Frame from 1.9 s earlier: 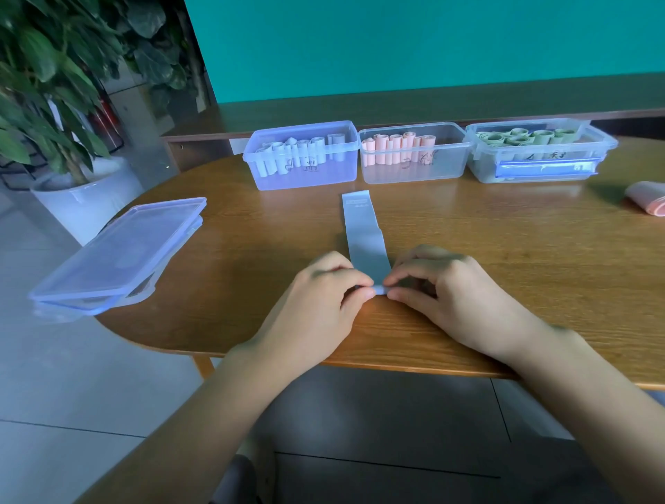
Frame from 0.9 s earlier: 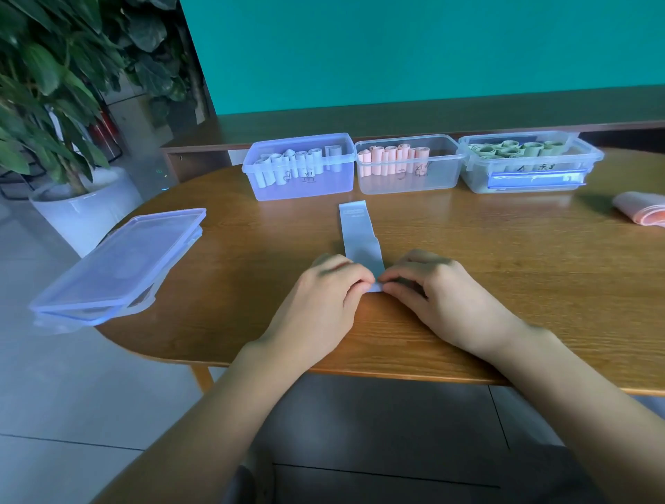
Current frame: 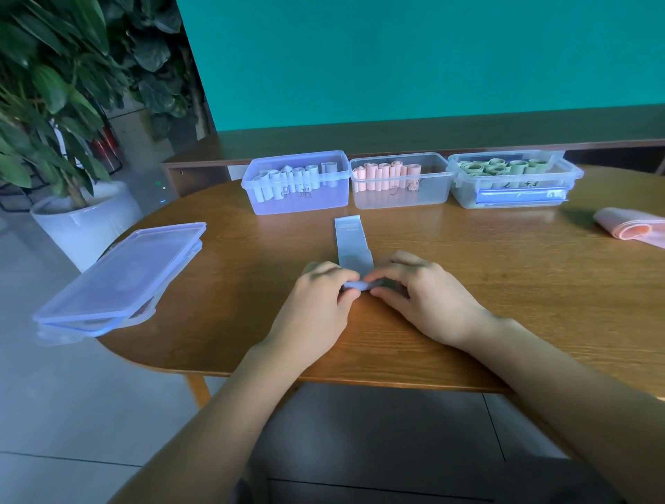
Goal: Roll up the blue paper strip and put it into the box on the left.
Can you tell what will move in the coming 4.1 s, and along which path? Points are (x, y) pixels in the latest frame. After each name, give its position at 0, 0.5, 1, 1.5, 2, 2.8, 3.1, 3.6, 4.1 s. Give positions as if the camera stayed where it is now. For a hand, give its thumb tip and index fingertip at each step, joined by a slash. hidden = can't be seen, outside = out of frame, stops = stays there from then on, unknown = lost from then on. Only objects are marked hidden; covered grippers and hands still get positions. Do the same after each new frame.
blue paper strip: (354, 253) (354, 250) (353, 245) (351, 241) (350, 238) (350, 231) (350, 230) (350, 227) (350, 223)
left hand: (354, 283)/(356, 270) (352, 279)/(355, 265) (351, 271)/(356, 256) (351, 264)/(358, 250) (346, 255)/(349, 242) (346, 248)/(351, 237) (343, 243)/(348, 226) (342, 237)/(350, 223) (339, 230)/(351, 211)
right hand: (375, 288)/(366, 279) (375, 282)/(366, 271) (376, 274)/(365, 262) (374, 266)/(363, 250) (371, 262)/(361, 246) (364, 250)/(357, 231) (366, 249)/(357, 231) (363, 242)/(355, 226) (363, 234)/(352, 214)

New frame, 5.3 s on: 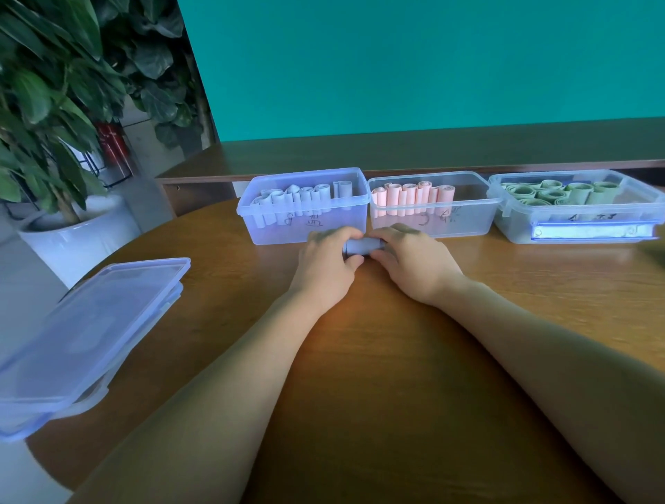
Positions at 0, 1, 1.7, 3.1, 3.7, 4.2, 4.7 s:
blue paper strip: (363, 246) (330, 196) (293, 197) stops
left hand: (357, 253)/(360, 230) (322, 207)/(319, 190) (253, 207)/(246, 194) (266, 208)/(261, 198) (265, 207)/(261, 199) (268, 209)/(264, 200) (348, 219)/(340, 207)
right hand: (373, 246)/(367, 239) (346, 196)/(342, 186) (295, 196)/(296, 187) (293, 193)/(301, 203) (302, 191)/(300, 190) (308, 193)/(312, 195) (407, 199)/(411, 205)

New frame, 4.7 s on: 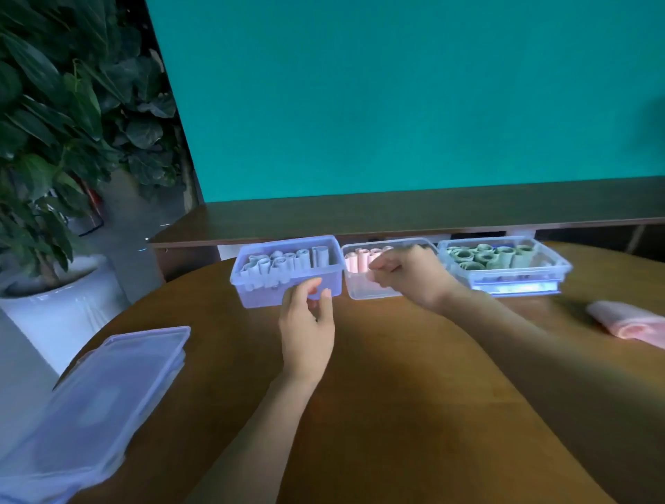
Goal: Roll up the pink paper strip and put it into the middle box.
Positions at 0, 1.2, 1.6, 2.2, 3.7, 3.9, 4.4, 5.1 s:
pink paper strip: (630, 322) (662, 326) (638, 350) (513, 400) (378, 413) (378, 408) (378, 398) (383, 415)
left hand: (327, 291)/(320, 280) (622, 315)/(615, 300) (623, 333)/(602, 313) (482, 296)/(472, 285) (359, 309)/(360, 308) (355, 301)/(357, 304) (354, 351)/(347, 326) outside/(390, 503)
right hand: (372, 273)/(375, 277) outside/(658, 310) (631, 325)/(618, 315) (556, 333)/(562, 356) (378, 311)/(380, 317) (374, 302)/(377, 311) (382, 361)/(383, 342) outside

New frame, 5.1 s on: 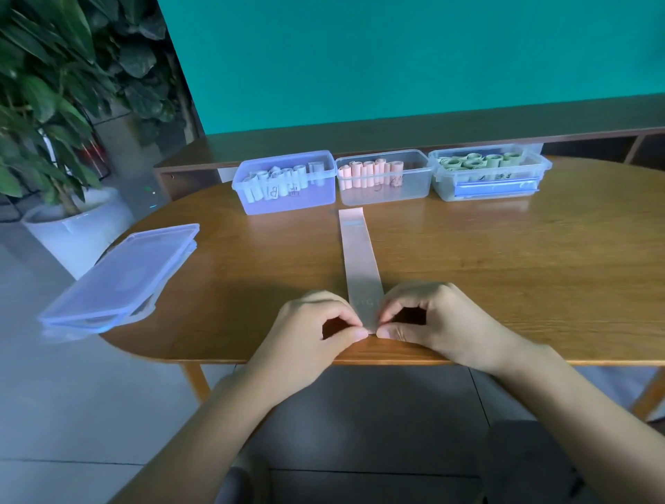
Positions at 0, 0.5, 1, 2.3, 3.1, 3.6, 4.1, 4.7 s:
pink paper strip: (362, 271) (360, 270) (360, 265) (360, 260) (358, 256) (358, 252) (356, 248) (356, 243)
left hand: (366, 330)/(363, 325) (361, 313)/(354, 314) (369, 323)/(367, 318) (362, 303)/(368, 307) (360, 297)/(367, 296) (363, 291)/(364, 287) (359, 278)/(362, 278) (355, 271)/(359, 265)
right hand: (380, 333)/(378, 327) (375, 320)/(388, 320) (381, 331)/(375, 325) (377, 310)/(380, 313) (376, 298)/(376, 301) (376, 294)/(375, 293) (373, 284)/(369, 282) (374, 276)/(366, 273)

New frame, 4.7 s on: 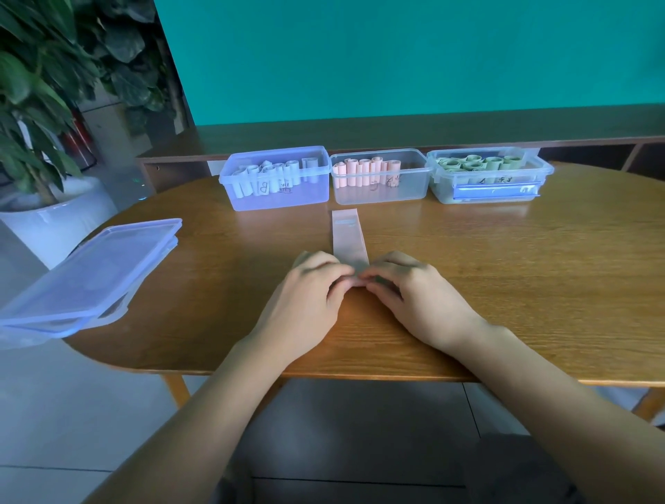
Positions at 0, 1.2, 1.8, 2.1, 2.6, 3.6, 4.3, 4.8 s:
pink paper strip: (349, 245) (348, 235) (348, 233) (347, 230) (347, 227) (346, 220) (345, 215) (345, 210)
left hand: (348, 275)/(352, 269) (346, 261)/(350, 255) (343, 256)/(346, 244) (342, 251)/(348, 243) (341, 246)/(350, 236) (339, 231)/(349, 218) (340, 221)/(346, 203) (338, 214)/(344, 197)
right hand: (368, 282)/(359, 278) (367, 264)/(352, 251) (364, 260)/(344, 247) (362, 254)/(347, 239) (361, 247)/(344, 232) (358, 231)/(348, 221) (357, 221)/(346, 204) (356, 215)/(348, 202)

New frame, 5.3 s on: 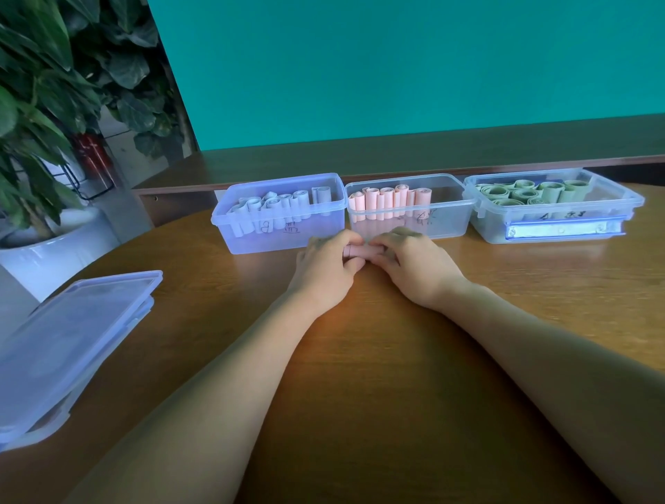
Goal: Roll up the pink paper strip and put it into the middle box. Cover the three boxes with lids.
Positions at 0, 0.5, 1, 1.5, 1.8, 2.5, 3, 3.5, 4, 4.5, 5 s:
pink paper strip: (362, 251) (371, 260) (374, 256) (372, 265) (377, 271) (447, 186) (438, 198) (438, 197) (445, 196) (446, 190) (446, 190)
left hand: (360, 255)/(363, 238) (365, 252)/(368, 245) (368, 240)/(370, 231) (369, 247)/(376, 235) (382, 247)/(365, 235) (413, 207)/(397, 185) (421, 212)/(406, 192) (423, 213)/(406, 194) (422, 213)/(406, 194) (409, 217)/(394, 197) (160, 302)/(153, 272)
right hand: (372, 252)/(367, 244) (377, 267)/(374, 245) (376, 255)/(370, 250) (381, 252)/(376, 244) (396, 251)/(379, 248) (450, 177)/(447, 179) (436, 186)/(435, 181) (436, 179)/(435, 180) (445, 180)/(443, 174) (438, 174)/(439, 176) (216, 297)/(229, 296)

